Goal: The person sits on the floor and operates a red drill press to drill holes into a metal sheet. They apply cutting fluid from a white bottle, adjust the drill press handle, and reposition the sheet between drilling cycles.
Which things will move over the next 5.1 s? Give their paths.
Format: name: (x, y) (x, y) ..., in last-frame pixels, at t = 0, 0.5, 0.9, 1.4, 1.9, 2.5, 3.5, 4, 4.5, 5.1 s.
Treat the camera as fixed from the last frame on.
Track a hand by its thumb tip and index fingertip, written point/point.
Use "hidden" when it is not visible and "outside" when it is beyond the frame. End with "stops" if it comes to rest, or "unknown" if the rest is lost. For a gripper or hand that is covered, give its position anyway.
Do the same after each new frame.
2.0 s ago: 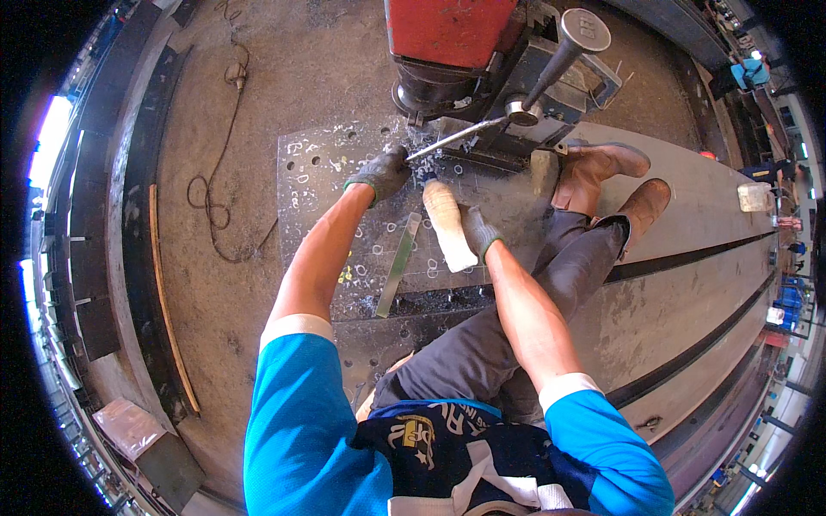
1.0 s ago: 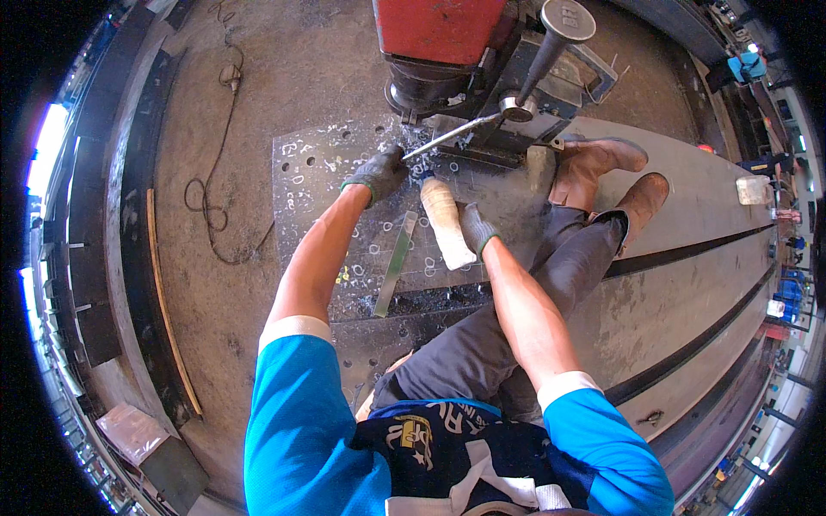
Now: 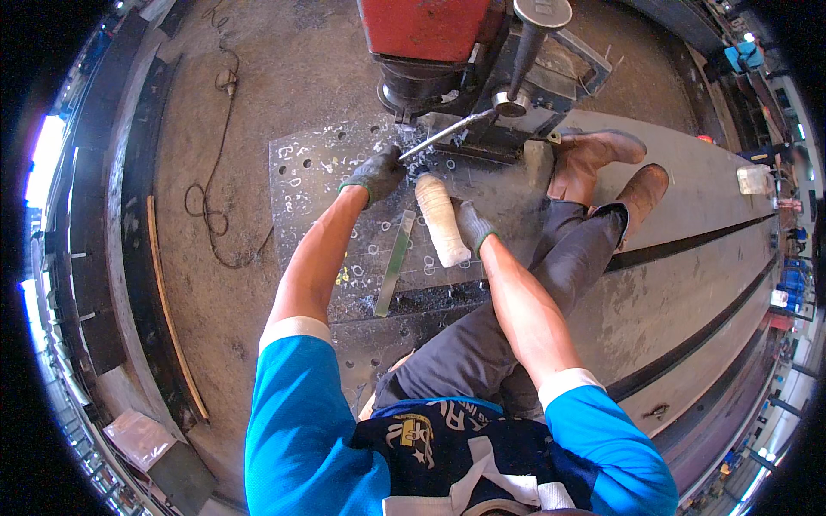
white bottle with blue cap: (440, 219) (442, 220) (442, 219) (441, 220) (442, 220) (441, 213) (683, 278) (621, 309) (605, 322) (605, 322)
three-spoke drill feed handle: (508, 102) (508, 100) (508, 101) (508, 100) (508, 100) (500, 100) (436, 69) (501, 94) (523, 94) (560, 97)
left hand: (405, 169)/(396, 159) (406, 168)/(398, 159) (406, 168)/(400, 158) (405, 169)/(398, 161) (408, 170)/(400, 161) (406, 170)/(401, 158) (369, 158)/(358, 154) outside (705, 168)/(704, 128) (732, 180)/(726, 126)
right hand: (440, 207)/(429, 209) (443, 208)/(435, 210) (447, 203)/(436, 209) (441, 207)/(431, 210) (443, 206)/(434, 213) (441, 206)/(432, 208) (650, 259)/(660, 253) (617, 308)/(617, 299) (642, 344)/(645, 330) (610, 150)/(614, 143)

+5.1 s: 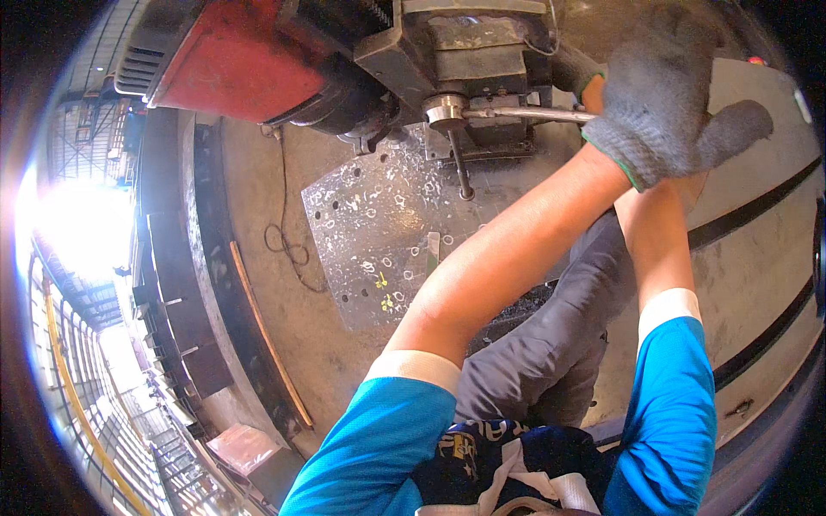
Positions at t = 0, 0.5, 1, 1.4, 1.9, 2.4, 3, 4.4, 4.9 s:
flat metal strip: (432, 253) (432, 253) (432, 253) (432, 253) (438, 268) (424, 261) (457, 202) (369, 147) (386, 170)
three-spoke drill feed handle: (445, 111) (447, 113) (444, 113) (484, 79) (482, 90) (494, 91) (510, 76) (492, 90) (477, 90)
left hand: (757, 132)/(719, 34) (758, 120)/(701, 34) (603, 1)/outside (422, 291)/(406, 283) (439, 310)/(423, 305) (420, 301)/(419, 301) (442, 228)/(443, 218) (387, 159)/(387, 164) (395, 189)/(399, 188)
right hand: (635, 107)/(638, 97) (654, 106)/(655, 89) (690, 126)/(672, 82) (589, 159)/(592, 156) (573, 149)/(577, 137) (575, 145)/(578, 145) (567, 143)/(565, 137) (556, 151)/(559, 156) (545, 147)/(552, 152)

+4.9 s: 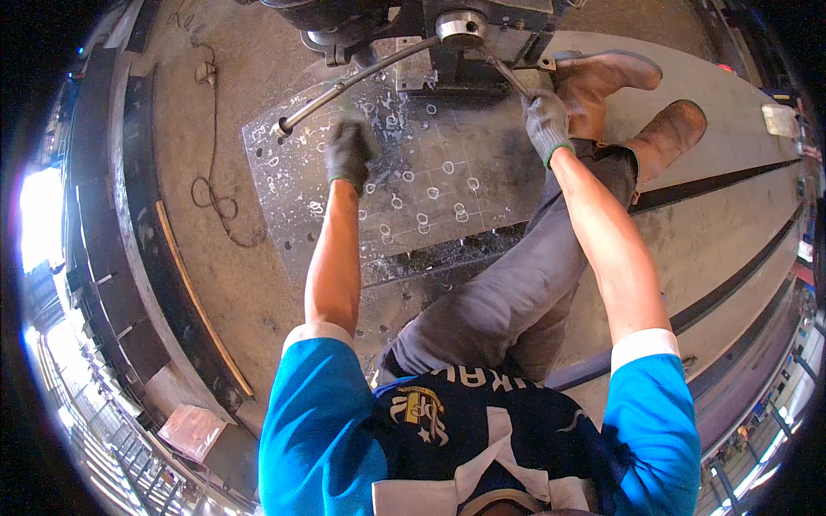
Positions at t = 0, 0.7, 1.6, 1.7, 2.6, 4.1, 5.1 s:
flat metal strip: (345, 101) (370, 127) (288, 153) (312, 151) (312, 194) stops
red drill press: (413, 26) (413, 26) (413, 26) (413, 26) (413, 26) outside outside
three-spoke drill feed handle: (460, 28) (452, 29) (460, 30) (461, 30) (462, 30) (503, 35) (510, 15)
left hand: (351, 123)/(354, 122) (368, 165)/(365, 161) (319, 166)/(321, 168) (326, 171)/(327, 172) (269, 122)/(218, 124) unknown
right hand: (522, 94)/(527, 100) (523, 94)/(525, 99) (524, 92)/(528, 100) (523, 93)/(527, 100) (605, 98)/(603, 88) (629, 121)/(636, 116) (628, 90)/(633, 89)

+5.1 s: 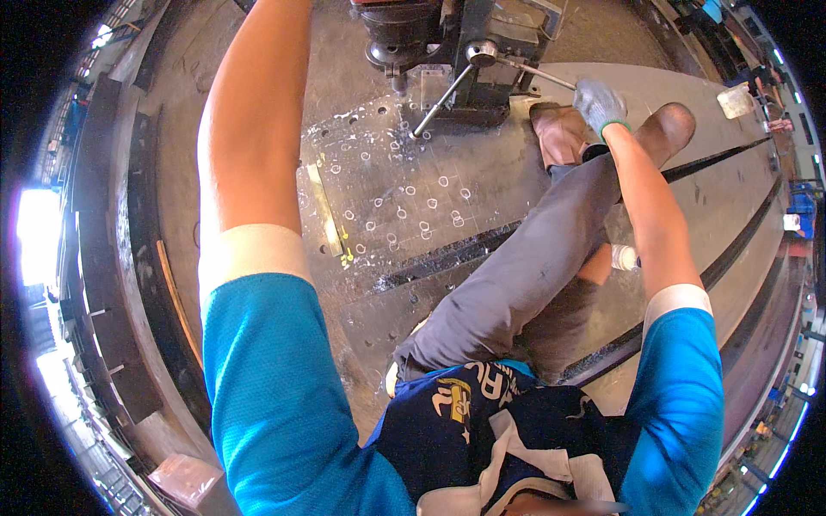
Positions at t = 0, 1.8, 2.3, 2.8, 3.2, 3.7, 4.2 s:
red drill press: (452, 36) (458, 64) (466, 53) (470, 53) (483, 59) stops
three-spoke drill feed handle: (481, 53) (496, 59) (500, 66) (522, 73) (543, 91) (531, 88) (525, 90)
right hand: (576, 94)/(581, 94) (594, 103)/(588, 90) (603, 124)/(597, 107) (612, 125)/(610, 112) (598, 140)/(596, 140) (589, 137)/(589, 134) (583, 146)/(584, 152)

